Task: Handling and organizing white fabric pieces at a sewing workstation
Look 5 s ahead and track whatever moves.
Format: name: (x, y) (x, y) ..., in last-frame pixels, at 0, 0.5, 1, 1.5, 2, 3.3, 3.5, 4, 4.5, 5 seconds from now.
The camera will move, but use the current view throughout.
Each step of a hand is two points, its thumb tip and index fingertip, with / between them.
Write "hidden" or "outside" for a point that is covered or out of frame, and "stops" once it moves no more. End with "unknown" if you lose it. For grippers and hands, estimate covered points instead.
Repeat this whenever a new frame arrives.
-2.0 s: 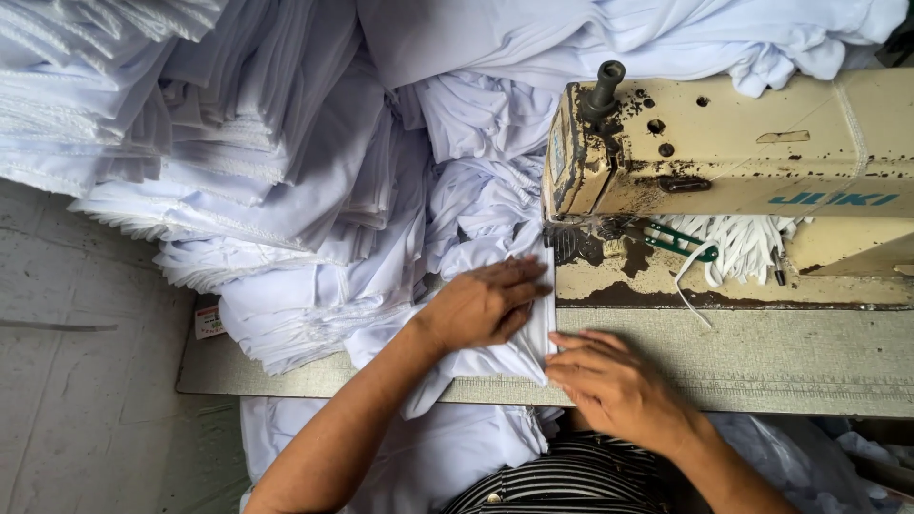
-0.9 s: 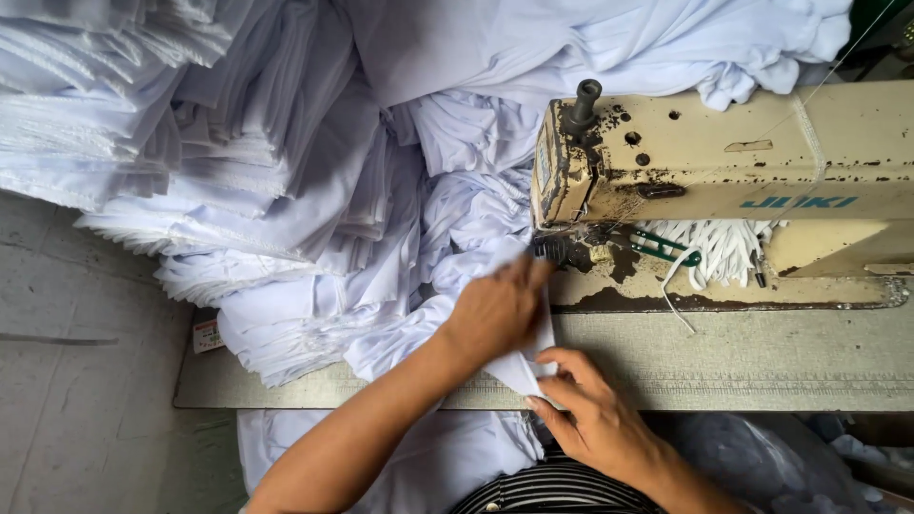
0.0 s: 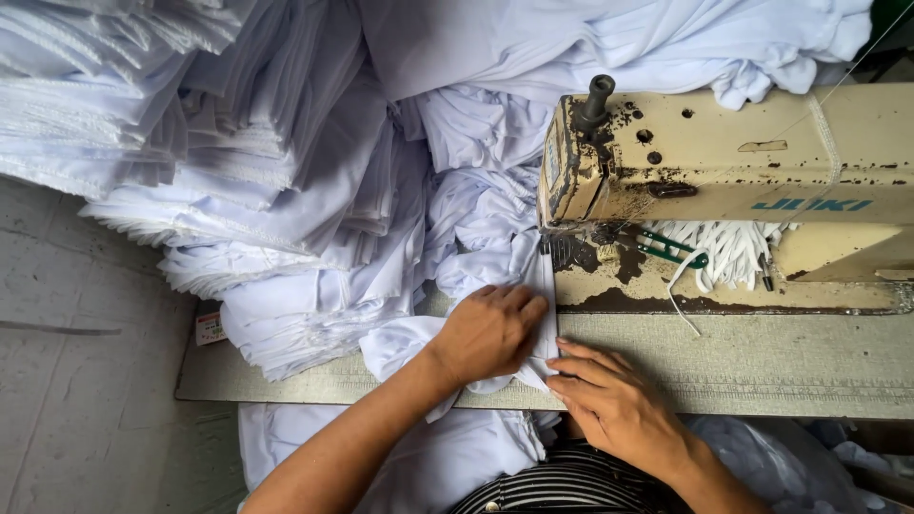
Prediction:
white fabric garment piece: (478, 317) (490, 297) (487, 294) (493, 302) (500, 333) (498, 284) (484, 309) (485, 300) (499, 277) (479, 290)
left hand: (541, 333)/(540, 317) (520, 273)/(535, 258) (549, 372)/(547, 357) (556, 379)/(540, 361) (548, 431)/(575, 390) (497, 308)/(502, 296) (539, 422)/(530, 407) (536, 335)/(561, 307) (502, 298)/(523, 287) (536, 319)/(543, 303)
right hand: (561, 392)/(546, 379) (561, 300)/(541, 296) (541, 355)/(535, 334) (576, 397)/(572, 393) (586, 393)/(582, 341) (560, 292)/(542, 279) (559, 390)/(546, 369) (564, 405)/(550, 390) (554, 306)/(539, 301) (551, 392)/(536, 380)

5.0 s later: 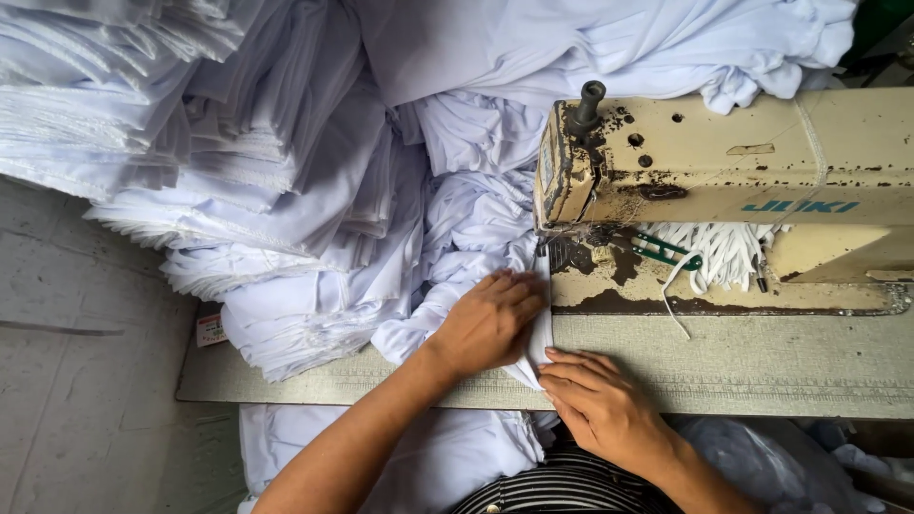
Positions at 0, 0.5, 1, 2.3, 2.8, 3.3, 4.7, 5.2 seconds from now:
white fabric garment piece: (478, 293) (490, 260) (449, 276) stops
thin white sewing thread: hidden hidden (541, 237) (568, 239) (572, 238) (571, 232) (549, 274) (551, 258)
left hand: (535, 323)/(541, 308) (522, 270)/(529, 259) (515, 255)/(520, 235) (513, 261)/(512, 260) (540, 254)/(536, 262) (543, 253)/(537, 277) (504, 330)/(495, 341) (550, 254)/(518, 231)
right hand: (549, 396)/(534, 383) (548, 320)/(528, 312) (540, 381)/(530, 337) (636, 195)/(651, 202) (663, 223)/(679, 220) (637, 202)/(648, 210) (560, 303)/(558, 272) (552, 297)/(535, 292)

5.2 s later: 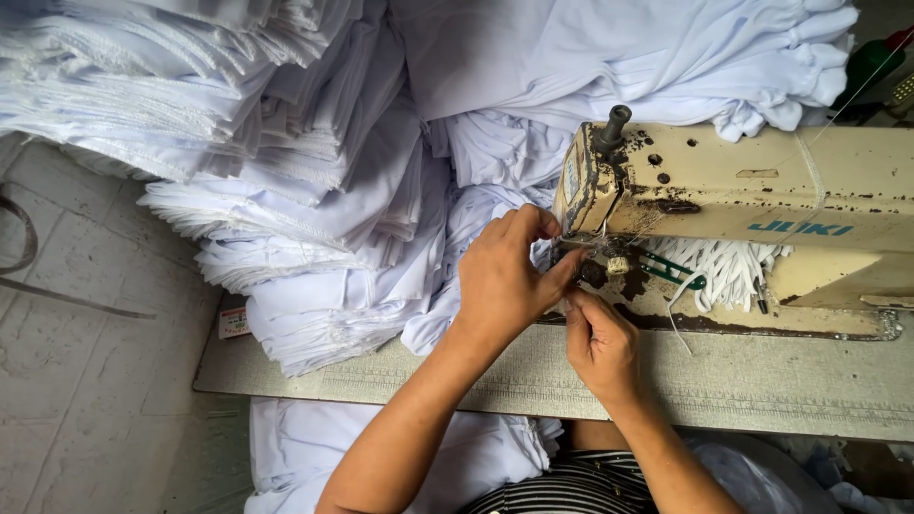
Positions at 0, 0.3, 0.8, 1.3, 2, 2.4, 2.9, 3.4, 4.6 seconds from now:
green thread snips: (668, 271) (668, 271) (668, 271) (668, 271) (668, 271) (668, 271) (668, 271) (655, 264) (604, 263)
thin white sewing thread: (574, 264) (579, 261) (591, 268) (593, 263) (579, 267) (573, 273) (578, 275) (582, 260) (569, 257)
left hand: (576, 258)/(548, 235) (579, 247)/(532, 227) (592, 255)/(580, 252) (589, 246)/(582, 243) (571, 272)/(587, 255) (550, 322)/(551, 326) (600, 348)/(609, 343) (563, 281)/(562, 271) (547, 255)/(545, 254)
right hand: (571, 303)/(555, 298) (584, 294)/(570, 285) (596, 291)/(585, 283) (600, 290)/(588, 284) (579, 296)/(566, 292) (588, 316)/(582, 296) (596, 372)/(592, 364) (647, 273)/(644, 252) (614, 274)/(646, 288)

